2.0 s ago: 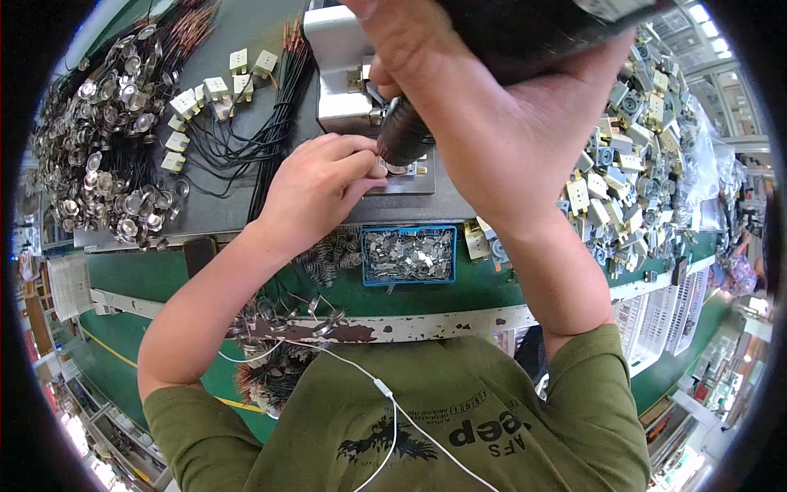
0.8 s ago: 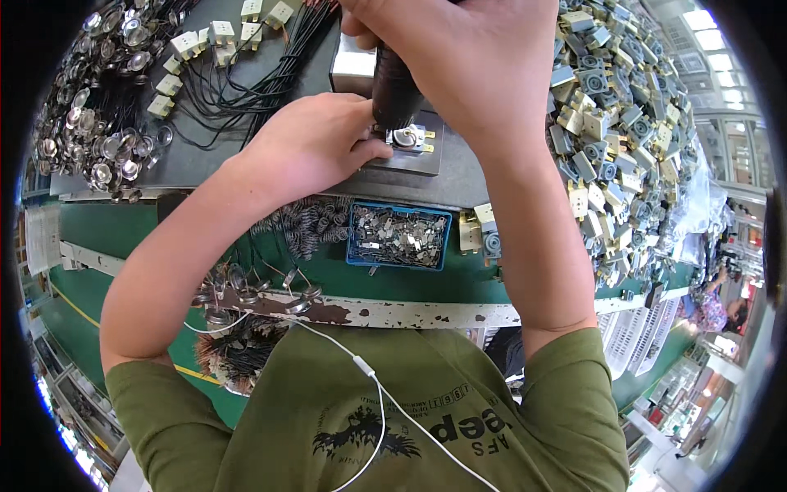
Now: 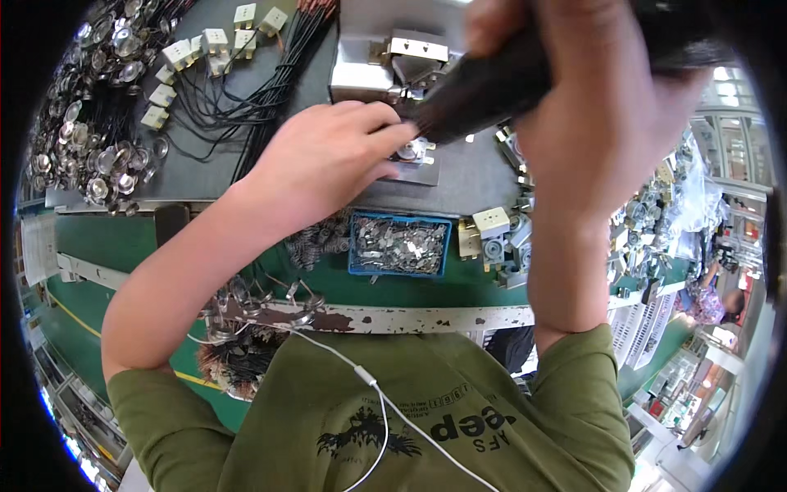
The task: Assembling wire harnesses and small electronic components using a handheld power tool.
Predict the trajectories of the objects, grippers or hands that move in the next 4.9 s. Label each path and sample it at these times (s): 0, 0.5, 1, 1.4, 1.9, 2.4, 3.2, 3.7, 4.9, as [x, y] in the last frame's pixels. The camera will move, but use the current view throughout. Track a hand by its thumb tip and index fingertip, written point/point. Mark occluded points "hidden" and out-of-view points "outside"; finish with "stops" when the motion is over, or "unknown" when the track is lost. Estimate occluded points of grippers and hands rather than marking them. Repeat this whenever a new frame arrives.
black electric screwdriver: [516, 74] [564, 49] [551, 31] stops
cream and grey thermostat body: [413, 151] [387, 117] hidden hidden hidden hidden hidden hidden hidden
cream and grey thermostat body: hidden hidden hidden hidden [556, 80] [534, 138] [399, 144] [407, 145] [407, 145]
black wire with metal disc: hidden hidden hidden hidden hidden hidden [304, 315] [302, 314] [425, 243]
small metal coil spring: hidden hidden hidden hidden [319, 134] [318, 139] [284, 123] [240, 144] hidden
left hand: [390, 168]/[394, 140] [332, 123]/[352, 92] [242, 96]/[249, 64] [307, 145]/[308, 131] [305, 146]/[314, 127] [306, 151]/[308, 138] [280, 134]/[288, 109] [234, 157]/[240, 134] [393, 151]/[399, 139]
right hand: outside [677, 37]/[700, 35] [605, 175]/[623, 100] [579, 147]/[590, 99] [565, 90]/[561, 62] [519, 162]/[545, 122] [424, 170]/[414, 144] [294, 293]/[313, 273] [418, 256]/[419, 232]

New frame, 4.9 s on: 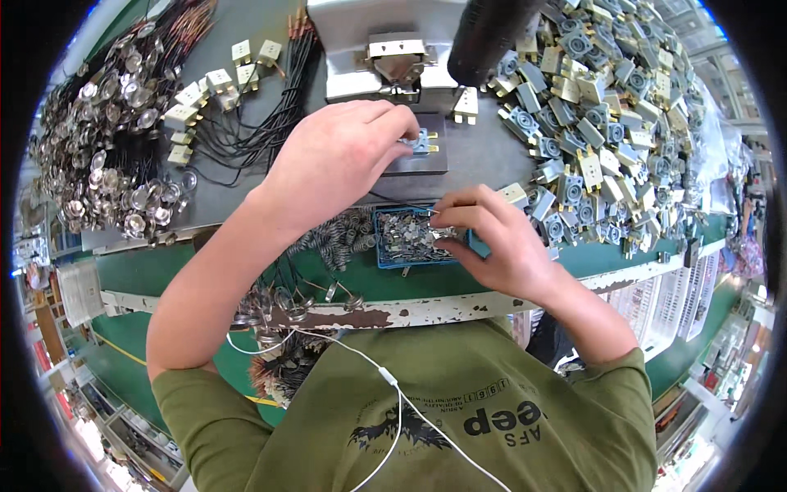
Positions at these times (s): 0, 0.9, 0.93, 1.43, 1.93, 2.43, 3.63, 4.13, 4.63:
black electric screwdriver: [494, 22] [494, 22] [494, 22] [494, 22] [494, 22] [494, 22] outside outside outside
black wire with metal disc: [443, 228] [465, 150] [463, 143] [427, 172] [417, 201] [410, 143] stops
left hand: [400, 148]/[403, 136] [377, 191]/[383, 171] [377, 189]/[384, 168] [365, 191]/[376, 178] [395, 219]/[393, 185] [401, 163]/[405, 132] [404, 158]/[415, 133] [398, 159]/[413, 133] [403, 154]/[417, 129]
right hand: [444, 245]/[438, 220] [458, 170]/[460, 131] [460, 158]/[464, 120] [436, 189]/[418, 160] [434, 213]/[410, 184] [645, 70]/[655, 8] outside unknown

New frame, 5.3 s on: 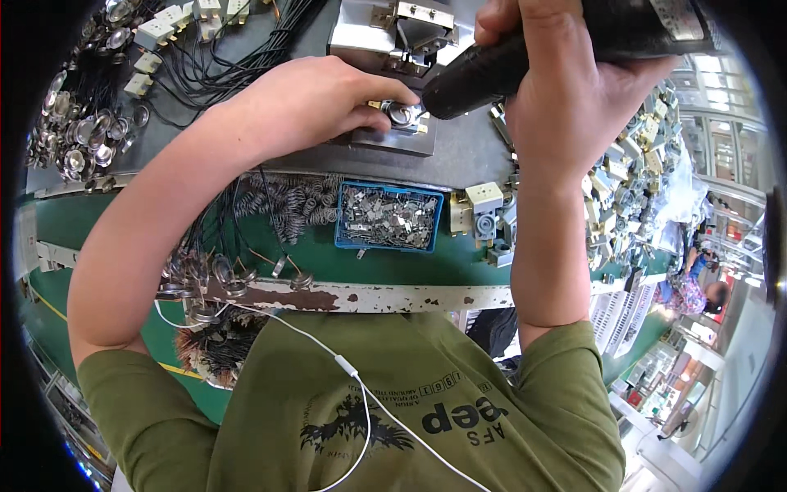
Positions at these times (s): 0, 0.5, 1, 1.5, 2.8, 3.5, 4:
black electric screwdriver: [596, 27] [482, 73] [602, 89] [658, 15] outside [489, 44] [561, 29]
left hand: [383, 125]/[402, 103] [378, 126]/[399, 103] [369, 229]/[371, 227] [382, 233]/[398, 221] [378, 222]/[379, 213] [380, 134]/[375, 118] [360, 134]/[359, 121]
right hand: outside outside [658, 11]/outside unknown

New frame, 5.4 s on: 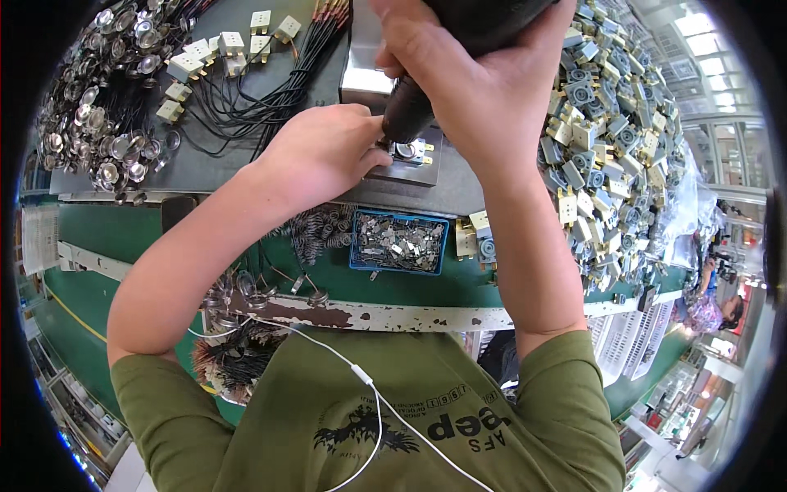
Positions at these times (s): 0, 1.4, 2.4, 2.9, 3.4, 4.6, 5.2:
black electric screwdriver: [473, 22] [559, 64] [580, 12] stops
cream and grey thermostat body: hidden [528, 181] [495, 175] [485, 176] [492, 154] hidden hidden
tangled metal coil springs: hidden hidden hidden [323, 124] [334, 129] [338, 138] [348, 151]
left hand: [382, 158]/[372, 141] [382, 179]/[406, 156] [311, 119]/[314, 108] [309, 127]/[314, 112] [321, 136]/[324, 119] [326, 152]/[336, 127] [315, 151]/[328, 139]
right hand: outside [581, 0]/outside [496, 195]/[489, 148] [486, 199]/[483, 157] [483, 182]/[483, 130] [357, 150]/[358, 134] [371, 137]/[361, 131]

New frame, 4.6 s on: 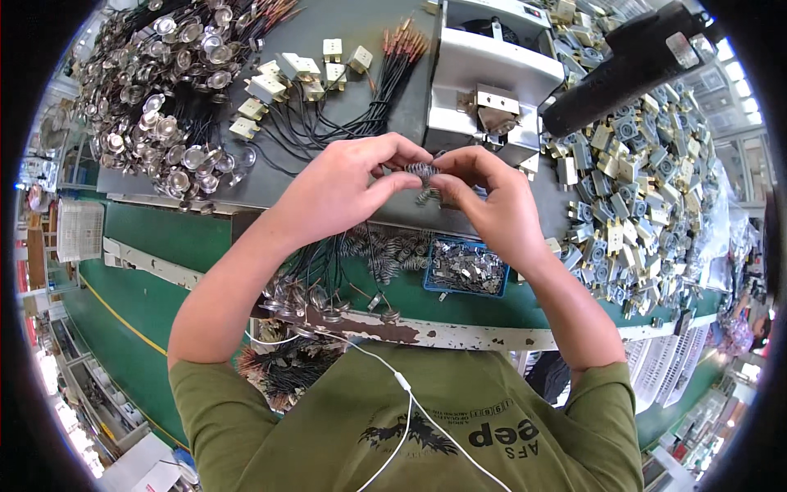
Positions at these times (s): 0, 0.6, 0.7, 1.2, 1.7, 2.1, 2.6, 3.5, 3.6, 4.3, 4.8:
tangled metal coil springs: [421, 171] [432, 185] [421, 174] [412, 166] [410, 163] [409, 164] [418, 178] [412, 167] [426, 170] [410, 173] [422, 167]
left hand: [411, 184]/[418, 160] [403, 183]/[418, 174] [404, 182]/[409, 165] [406, 179]/[405, 157] [399, 177]/[399, 156] [400, 178]/[398, 154] [410, 183]/[412, 166] [407, 179]/[409, 159] [405, 176]/[410, 159] [406, 182]/[400, 162] [403, 175]/[414, 154]
right hand: [437, 183]/[437, 168] [452, 172]/[440, 165] [448, 179]/[439, 152] [425, 176]/[423, 165] [440, 164]/[434, 154] [423, 174]/[420, 161] [440, 162]/[429, 184] [434, 173]/[427, 169] [440, 165]/[426, 179] [424, 179]/[425, 173] [440, 167]/[415, 152]

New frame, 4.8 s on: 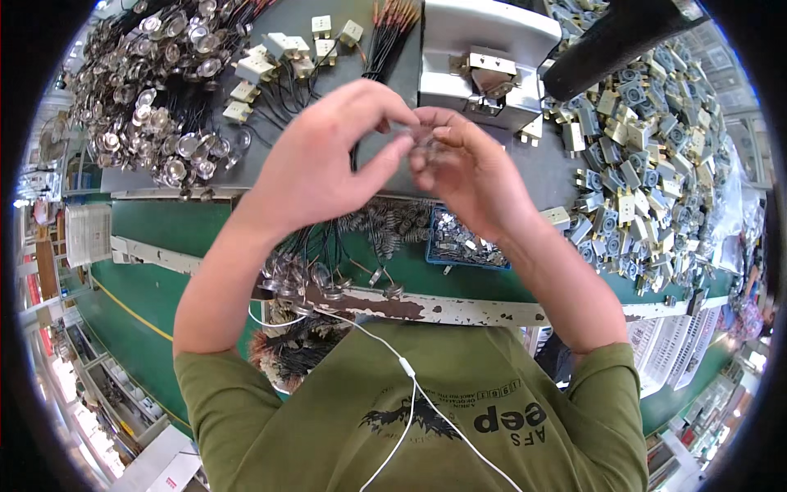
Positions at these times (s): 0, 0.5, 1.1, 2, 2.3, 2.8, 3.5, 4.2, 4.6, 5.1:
tangled metal coil springs: [416, 135] [313, 136] hidden hidden hidden hidden hidden hidden hidden hidden
black wire with metal disc: [392, 290] [392, 290] [361, 272] [386, 297] [394, 287] [389, 285] [361, 283] [384, 291] [397, 312] [447, 225]
black wire with metal disc: hidden hidden [354, 313] [339, 319] [351, 316] [338, 316] [325, 292] [285, 275] [326, 291] [362, 294]
left hand: [395, 143]/[405, 121] [310, 141]/[324, 127] [310, 210]/[333, 198] [321, 240]/[343, 235] [325, 240]/[340, 231] [310, 246]/[326, 241] [319, 212]/[346, 204] [291, 205]/[311, 199] [318, 214]/[348, 204] [329, 214]/[363, 196]
right hand: [435, 134]/[409, 121] [424, 166]/[408, 128] [354, 246]/[366, 241] [373, 253]/[368, 240] [386, 248]/[380, 223] [385, 248]/[382, 226] [342, 257]/[335, 235] [366, 254]/[343, 244] [382, 254]/[363, 247] [443, 240]/[415, 174]

